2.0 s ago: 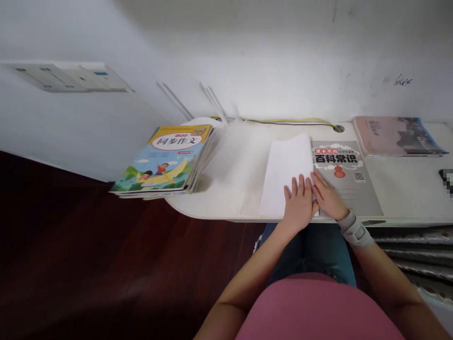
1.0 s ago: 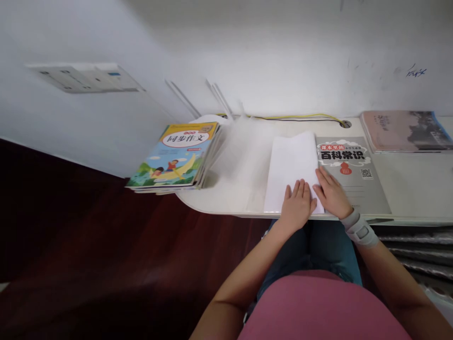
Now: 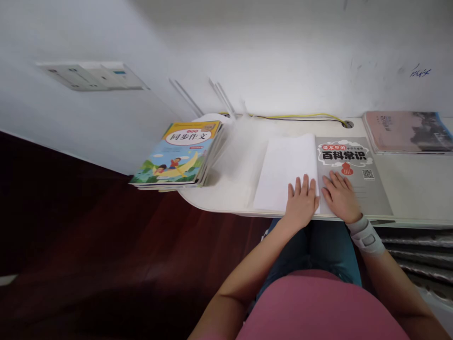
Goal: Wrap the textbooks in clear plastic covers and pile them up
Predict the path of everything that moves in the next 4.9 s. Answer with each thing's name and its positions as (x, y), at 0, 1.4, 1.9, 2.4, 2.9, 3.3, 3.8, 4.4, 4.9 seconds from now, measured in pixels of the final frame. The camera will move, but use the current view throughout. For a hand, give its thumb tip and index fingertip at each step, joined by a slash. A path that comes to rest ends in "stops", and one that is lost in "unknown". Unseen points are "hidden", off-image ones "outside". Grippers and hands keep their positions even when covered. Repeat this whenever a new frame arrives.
white illustrated encyclopedia textbook: (337, 175) (333, 176) (332, 186) (338, 186) (336, 183) (331, 180) (327, 177) (327, 179) (325, 180)
clear plastic book cover: (275, 174) (267, 167) (300, 180) (333, 182) (334, 180) (329, 176) (327, 173) (326, 176) (324, 177)
left hand: (316, 198)/(313, 181) (248, 181)/(248, 185) (265, 181)/(285, 180) (323, 179)/(317, 166) (312, 142)/(308, 148) (299, 142)/(299, 142) (307, 146)/(306, 136) (327, 163)/(320, 152) (325, 161)/(321, 151)
right hand: (324, 189)/(323, 178) (294, 179)/(302, 162) (314, 226)/(310, 204) (378, 187)/(383, 183) (387, 172)/(386, 174) (379, 157)/(377, 155) (366, 152)/(364, 146) (336, 158)/(338, 148) (343, 162)/(348, 151)

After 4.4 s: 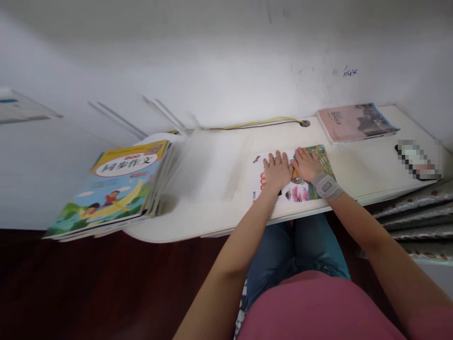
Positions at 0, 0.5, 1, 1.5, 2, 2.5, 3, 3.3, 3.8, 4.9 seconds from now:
left hand: (290, 163)/(283, 154) (288, 161)/(284, 152) (292, 166)/(290, 152) (281, 161)/(275, 152) (258, 159)/(255, 156) (256, 151)/(252, 142) (253, 149)/(251, 150) (252, 148)/(251, 155) (256, 154)/(251, 155) (252, 170)/(250, 176)
right hand: (297, 157)/(299, 146) (305, 159)/(309, 148) (281, 159)/(280, 152) (289, 164)/(288, 153) (310, 154)/(310, 150) (311, 152)/(309, 149) (321, 143)/(321, 144) (320, 138)/(324, 148) (320, 145)/(325, 147) (316, 152)/(316, 153)

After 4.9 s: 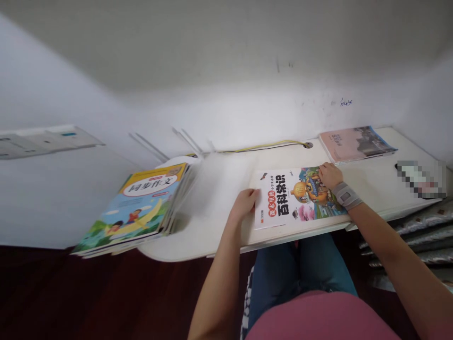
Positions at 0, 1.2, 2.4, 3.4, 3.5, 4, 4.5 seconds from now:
white illustrated encyclopedia textbook: (300, 196) hidden (352, 143) stops
clear plastic book cover: (299, 195) hidden (351, 144) stops
clear plastic book cover: hidden hidden (222, 176) (244, 165) (255, 165) (277, 192) (258, 200)
right hand: (320, 170)/(320, 172) (356, 181)/(350, 183) (355, 185)/(352, 185) (311, 195)/(319, 178) (332, 190)/(334, 174) (327, 209)/(321, 198) (323, 210)/(322, 198)

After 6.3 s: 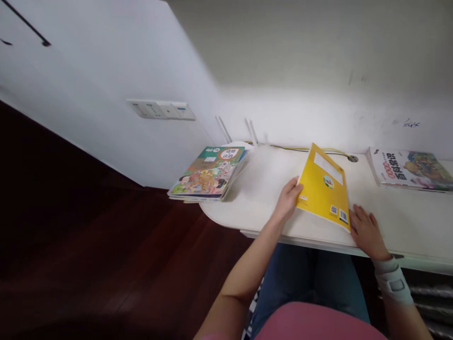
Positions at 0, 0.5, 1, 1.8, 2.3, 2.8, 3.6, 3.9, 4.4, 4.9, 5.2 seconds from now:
clear plastic book cover: (315, 196) (315, 196) (315, 196) (315, 196) (315, 196) (315, 196) (315, 196) (338, 195) (320, 193) (326, 196) (327, 196)
yellow and blue composition textbook: (324, 187) (311, 191) (304, 190) (291, 187) (291, 190) (294, 189) (311, 186) (313, 186) (302, 184) (304, 189) (305, 190)
left hand: (302, 184)/(308, 179) (285, 195)/(288, 192) (276, 199)/(271, 190) (290, 187)/(280, 176) (287, 193)/(271, 182) (289, 188)/(278, 175) (336, 216)/(336, 192) (327, 215)/(328, 199) (306, 217)/(301, 193) (342, 228)/(340, 212) (345, 228)/(342, 211)
right hand: (350, 223)/(347, 211) (348, 223)/(347, 211) (348, 222)/(347, 211) (318, 222)/(320, 206) (318, 223)/(319, 206) (317, 222)/(320, 206) (360, 218)/(356, 208) (366, 205)/(361, 192) (322, 206)/(318, 205) (346, 228)/(348, 212) (347, 227)/(352, 211)

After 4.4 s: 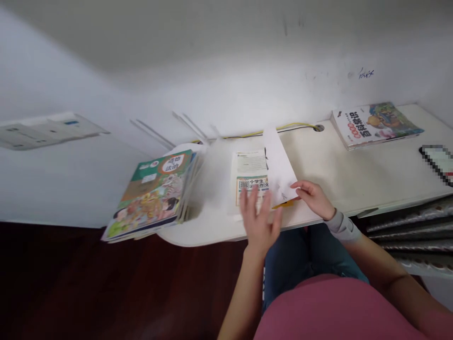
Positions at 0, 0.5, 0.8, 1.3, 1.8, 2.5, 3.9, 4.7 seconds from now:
clear plastic book cover: (289, 178) (297, 177) (298, 177) (299, 177) (301, 178) (304, 179) (308, 177) (308, 178)
yellow and blue composition textbook: (266, 174) (274, 176) (275, 176) (276, 178) (278, 180) (283, 180) (291, 177) (294, 177)
left hand: (278, 208)/(263, 187) (320, 203)/(316, 188) (323, 202)/(318, 186) (332, 206)/(326, 187) (327, 196)/(323, 181) (336, 194)/(326, 174) (330, 187)/(317, 167) (336, 182)/(320, 165)
right hand: (294, 191)/(290, 190) (324, 201)/(324, 184) (326, 199)/(328, 182) (327, 196)/(330, 178) (333, 188)/(337, 172) stops

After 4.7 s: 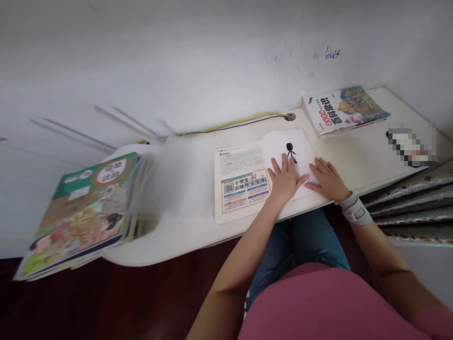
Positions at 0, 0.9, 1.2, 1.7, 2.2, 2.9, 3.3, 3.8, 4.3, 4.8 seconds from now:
clear plastic book cover: (280, 174) (278, 173) (270, 177) (270, 156) (253, 175) stops
yellow and blue composition textbook: (265, 174) (270, 172) (269, 175) (293, 155) (300, 161) (299, 163) (300, 163) (293, 165) (288, 165) (282, 168)
left hand: (308, 176)/(292, 158) (230, 180)/(218, 170) (211, 185)/(214, 190) (226, 139)/(226, 147) (196, 198)/(199, 200) (286, 188)/(276, 173) unknown
right hand: (304, 185)/(309, 165) (308, 184)/(312, 166) (307, 183)/(309, 168) (321, 140)/(299, 145) (321, 164)/(318, 158) (325, 165)/(326, 155) (331, 162)/(329, 153) (286, 179)/(273, 167) (260, 189)/(248, 180) (246, 179)/(234, 165)

